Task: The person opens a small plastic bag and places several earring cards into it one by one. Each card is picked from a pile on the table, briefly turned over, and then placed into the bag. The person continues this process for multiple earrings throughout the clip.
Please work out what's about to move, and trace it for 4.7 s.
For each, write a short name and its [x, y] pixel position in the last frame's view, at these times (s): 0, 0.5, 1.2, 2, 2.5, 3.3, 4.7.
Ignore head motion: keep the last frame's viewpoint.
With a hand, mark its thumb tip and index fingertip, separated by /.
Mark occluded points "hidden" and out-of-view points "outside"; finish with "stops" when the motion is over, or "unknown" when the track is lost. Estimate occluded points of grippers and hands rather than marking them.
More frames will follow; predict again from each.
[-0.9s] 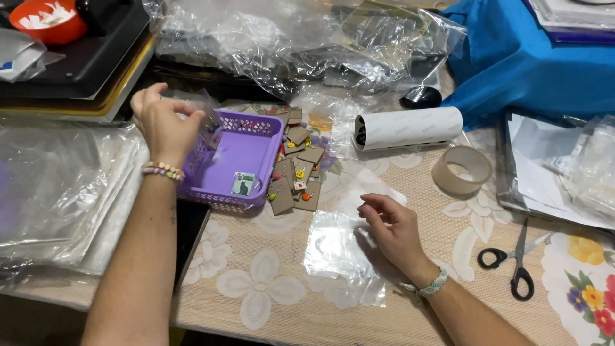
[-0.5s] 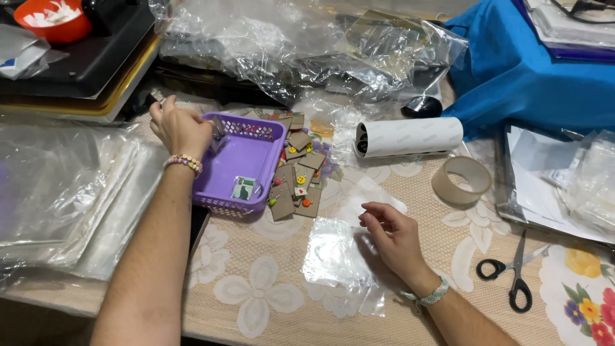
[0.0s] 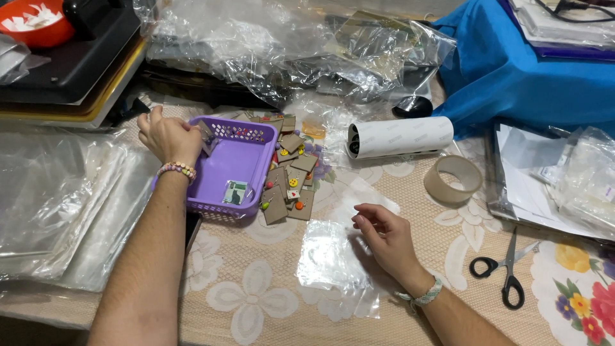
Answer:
small empty clear plastic bag: [330, 254] [330, 254] [330, 254] [353, 262] [347, 251] [347, 244] [339, 247]
left hand: [195, 129]/[192, 129] [192, 128]/[185, 131] [189, 101]/[146, 87] [359, 248]/[354, 241] [352, 217]/[356, 214] [342, 200]/[344, 214] [340, 204]/[338, 201]
right hand: [358, 218]/[355, 207] [357, 218]/[354, 209] [373, 211]/[373, 191] [363, 250]/[367, 227] [368, 222]/[369, 209] [379, 212]/[391, 193] [365, 255]/[354, 251]

